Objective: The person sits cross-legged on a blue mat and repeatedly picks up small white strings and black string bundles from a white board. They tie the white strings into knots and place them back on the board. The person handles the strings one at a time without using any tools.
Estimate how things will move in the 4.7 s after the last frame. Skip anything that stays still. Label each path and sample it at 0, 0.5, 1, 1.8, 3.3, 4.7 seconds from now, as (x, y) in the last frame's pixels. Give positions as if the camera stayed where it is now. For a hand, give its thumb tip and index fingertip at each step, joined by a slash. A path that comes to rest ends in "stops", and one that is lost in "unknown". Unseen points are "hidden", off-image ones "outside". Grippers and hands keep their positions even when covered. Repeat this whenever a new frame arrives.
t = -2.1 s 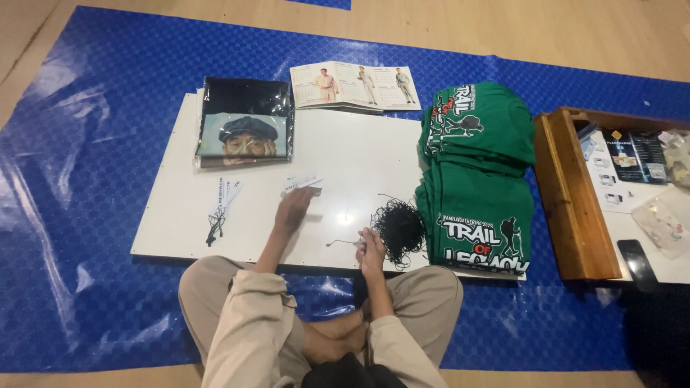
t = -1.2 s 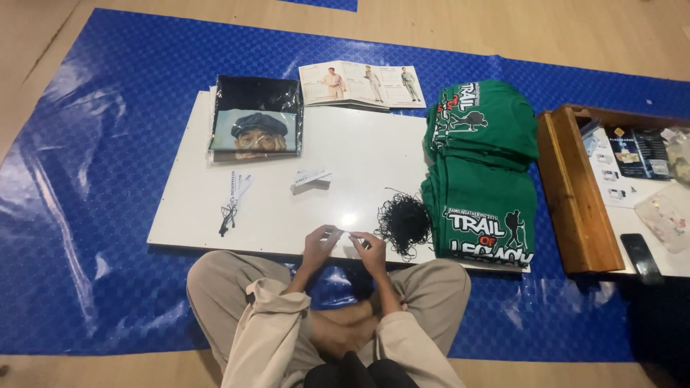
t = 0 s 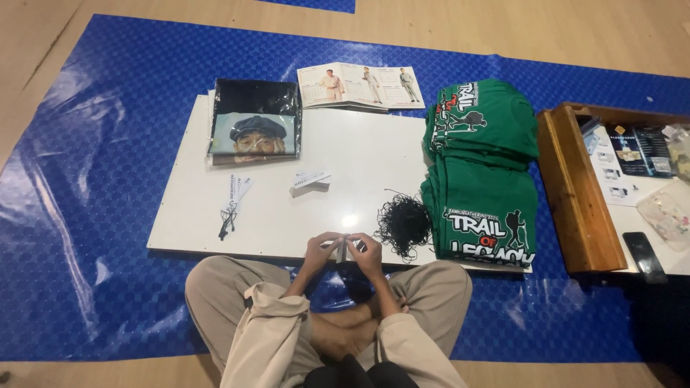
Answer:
white paper hang tag: (342, 249) (341, 243) (337, 242) (334, 246) (321, 226) (334, 238)
thin black tag string: (349, 239) (351, 238) (349, 238) (345, 237) (347, 222) (351, 226)
left hand: (344, 238)/(344, 235) (347, 241)/(346, 235) (346, 242)/(347, 235) (346, 238)/(343, 234) (313, 216)/(314, 217) (319, 221)/(317, 223)
right hand: (346, 240)/(347, 237) (349, 237)/(350, 236) (349, 238)/(350, 237) (345, 237)/(345, 236) (375, 226)/(375, 223) (377, 226)/(378, 219)

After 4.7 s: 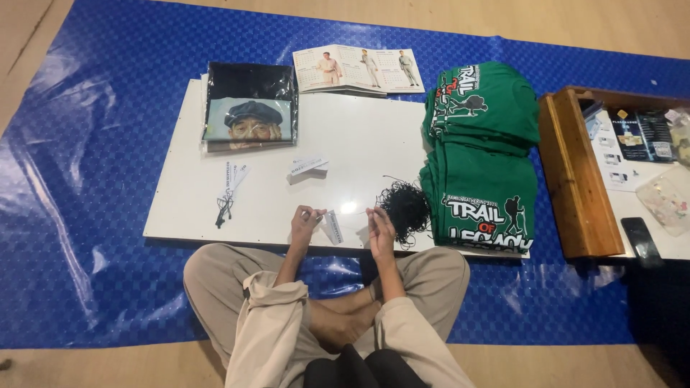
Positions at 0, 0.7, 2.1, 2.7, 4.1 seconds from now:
white paper hang tag: (332, 226) (331, 242) stops
thin black tag string: (349, 213) (348, 225) (340, 224) stops
left hand: (317, 209)/(315, 211) (323, 211)/(320, 214) (339, 222)/(331, 208) (339, 223)/(332, 209) (342, 224)/(339, 219)
right hand: (376, 213)/(377, 207) (372, 212)/(373, 210) (341, 219)/(342, 215) stops

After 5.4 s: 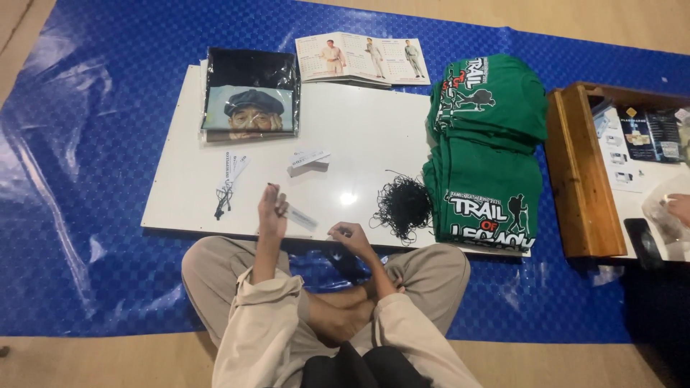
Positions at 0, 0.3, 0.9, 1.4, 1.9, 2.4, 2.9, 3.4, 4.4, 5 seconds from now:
white paper hang tag: (301, 219) (239, 163) (240, 170) (237, 168) (232, 168) stops
thin black tag string: (281, 205) (243, 169) (215, 171) (228, 166) (221, 144) (224, 185) (224, 196) stops
thin black tag string: hidden hidden hidden hidden hidden hidden hidden (384, 216) (355, 223) (334, 231)
left hand: (269, 185)/(274, 186) (248, 166)/(247, 167) (211, 168)/(207, 165) (239, 164)/(235, 162) (222, 136)/(217, 135) (218, 185)/(216, 181) (216, 204)/(220, 198) (240, 199)/(245, 195) (323, 230)/(326, 219) (332, 234)/(333, 226)
right hand: (327, 231)/(328, 232) (328, 231)/(328, 231) (329, 232)/(328, 233) (328, 234)/(327, 234) (328, 234)/(328, 234) (328, 234)/(328, 233) (327, 235)/(328, 235) (376, 218)/(380, 208) (353, 221)/(353, 219) (334, 231)/(333, 228)

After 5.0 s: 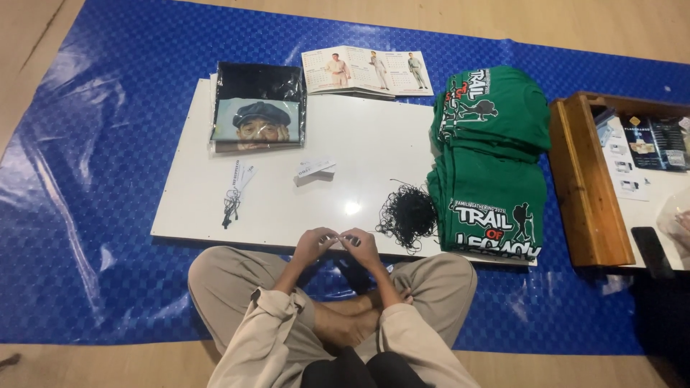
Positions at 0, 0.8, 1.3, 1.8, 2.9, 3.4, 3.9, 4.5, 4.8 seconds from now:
thin black tag string: (339, 238) (339, 218) stops
left hand: (337, 241)/(338, 233) (312, 214)/(309, 214) (317, 217)/(313, 214) (333, 233)/(334, 226) (316, 178)/(318, 166) (318, 171)/(319, 159) (314, 168)/(322, 161) (322, 172)/(324, 160) (321, 170)/(324, 159)
right hand: (339, 238)/(338, 235) (365, 221)/(367, 220) (372, 218)/(373, 216) (340, 232)/(340, 224) (339, 232)/(339, 230) stops

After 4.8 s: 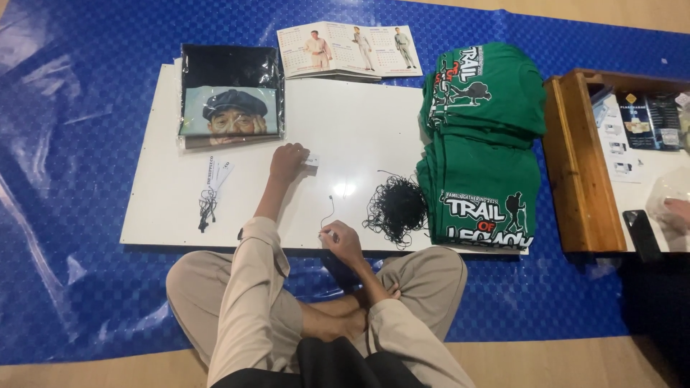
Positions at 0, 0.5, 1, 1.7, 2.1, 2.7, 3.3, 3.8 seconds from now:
white paper hang tag: (306, 161) (291, 163) (314, 225) (316, 231) (316, 237) (316, 241) (319, 244) (315, 237)
left hand: (303, 165)/(305, 154) (300, 159)/(301, 148) (319, 219)/(320, 212) (324, 224)/(323, 220) (320, 220)/(322, 220) (322, 220)/(326, 219) (324, 224)/(325, 220) (313, 217)/(316, 219)

